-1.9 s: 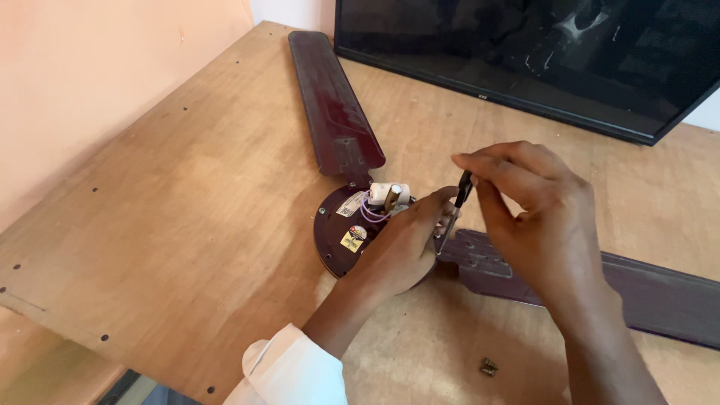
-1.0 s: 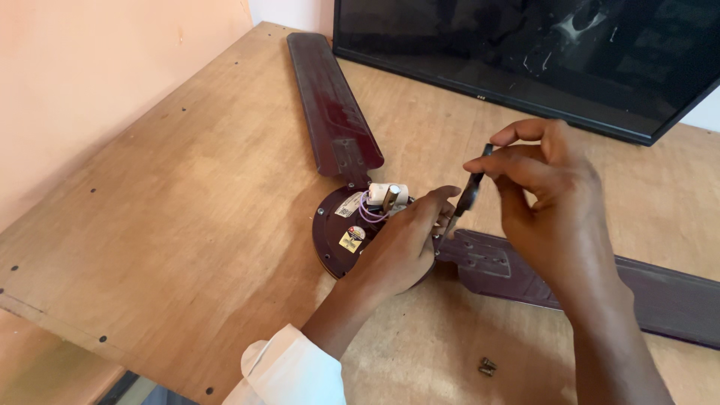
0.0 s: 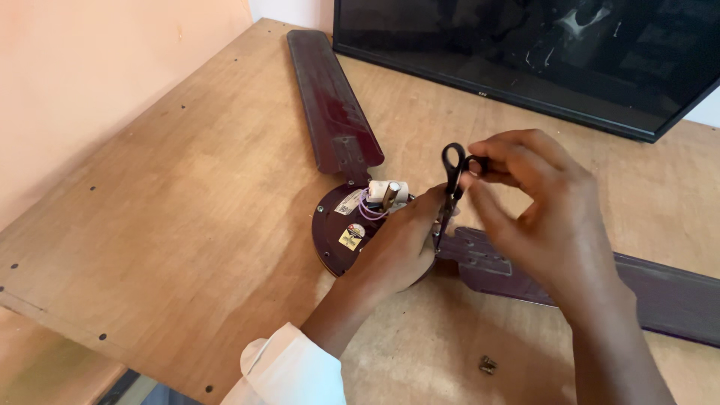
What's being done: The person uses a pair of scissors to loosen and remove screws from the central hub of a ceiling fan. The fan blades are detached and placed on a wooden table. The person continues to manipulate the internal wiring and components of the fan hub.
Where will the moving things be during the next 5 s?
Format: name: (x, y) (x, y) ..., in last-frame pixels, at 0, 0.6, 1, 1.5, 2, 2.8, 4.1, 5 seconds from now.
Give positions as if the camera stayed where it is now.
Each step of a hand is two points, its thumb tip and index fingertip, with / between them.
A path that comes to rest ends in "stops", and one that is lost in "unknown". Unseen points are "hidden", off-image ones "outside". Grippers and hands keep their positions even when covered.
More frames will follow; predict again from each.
black-handled scissors: (452, 195) (463, 200) (474, 209) (461, 202) (458, 196) (474, 215) (468, 208) (471, 200)
left hand: (423, 237)/(452, 189) (423, 233)/(454, 187) (422, 236)/(456, 189) (424, 237)/(452, 187) (426, 232)/(454, 204) (423, 240)/(455, 223) (422, 235)/(447, 223) (423, 236)/(447, 220)
right hand: (478, 180)/(478, 152) (494, 183)/(474, 162) (495, 177)/(480, 147) (466, 173)/(466, 155) (498, 162)/(495, 146) (496, 175)/(497, 138) (478, 180)/(480, 164) (489, 192)/(493, 163)

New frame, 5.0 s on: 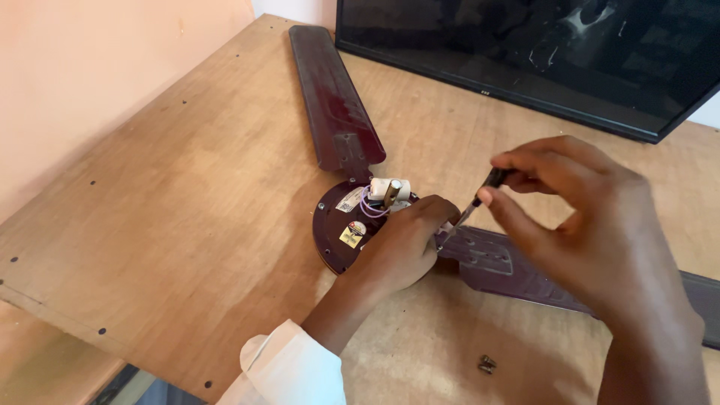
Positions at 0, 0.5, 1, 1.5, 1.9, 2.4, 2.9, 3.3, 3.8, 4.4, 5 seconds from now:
black-handled scissors: (478, 199) (474, 197) (477, 205) (495, 209) (475, 198) (473, 197) (485, 205) (489, 207) (479, 207) (509, 190) (569, 191)
left hand: (427, 235)/(452, 219) (425, 237)/(442, 221) (427, 234)/(440, 225) (421, 240)/(446, 226) (426, 238)/(455, 203) (426, 240)/(453, 204) (426, 239)/(456, 203) (425, 239)/(454, 204) (432, 245)/(464, 213) (427, 251)/(465, 226) (472, 303)/(505, 276)
right hand: (496, 191)/(501, 161) (526, 170)/(521, 154) (516, 174)/(530, 156) (542, 184)/(525, 159) (503, 181)/(504, 156) (528, 172)/(512, 151) (511, 175)/(514, 159) (527, 187)/(518, 162) (507, 198)/(512, 175) (568, 161)/(576, 137) (632, 139)/(656, 118)

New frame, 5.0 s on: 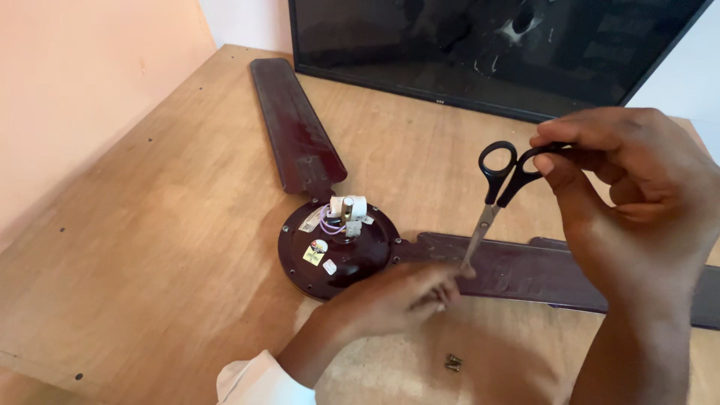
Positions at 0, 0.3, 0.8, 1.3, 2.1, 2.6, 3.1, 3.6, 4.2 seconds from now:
black-handled scissors: (495, 197) (498, 189) (461, 208) (441, 198) (421, 199) stops
left hand: (438, 306)/(467, 277) (444, 356)/(487, 339) (445, 356)/(474, 338) (399, 229)/(405, 195) (410, 237)/(411, 226) (408, 234)/(407, 224) (404, 233)/(410, 221) (409, 234)/(408, 227) (411, 234)/(412, 223)
right hand: (542, 147)/(555, 128) (539, 153)/(548, 130) (488, 180)/(486, 157) (470, 166)/(468, 146) (456, 174)/(432, 157) (457, 180)/(433, 165) (458, 178)/(434, 165) (446, 175)/(431, 159) (440, 174)/(436, 144)

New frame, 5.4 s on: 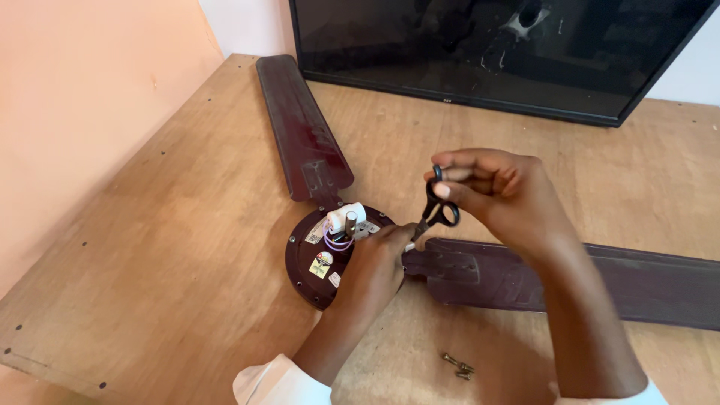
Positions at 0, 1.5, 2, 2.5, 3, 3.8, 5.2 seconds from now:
black-handled scissors: (431, 215) (414, 209) (422, 210) (418, 203) (413, 209) (426, 226) (422, 216)
left hand: (392, 252)/(416, 226) (391, 251)/(408, 216) (389, 256)/(408, 220) (391, 252)/(404, 216) (388, 255)/(403, 222) (391, 257)/(411, 222) (391, 252)/(404, 227)
right hand: (446, 189)/(440, 162) (458, 179)/(434, 169) (435, 187)/(434, 170) (436, 190)/(425, 171) (446, 181)/(437, 167) (450, 206)/(435, 179) (446, 189)/(452, 173)

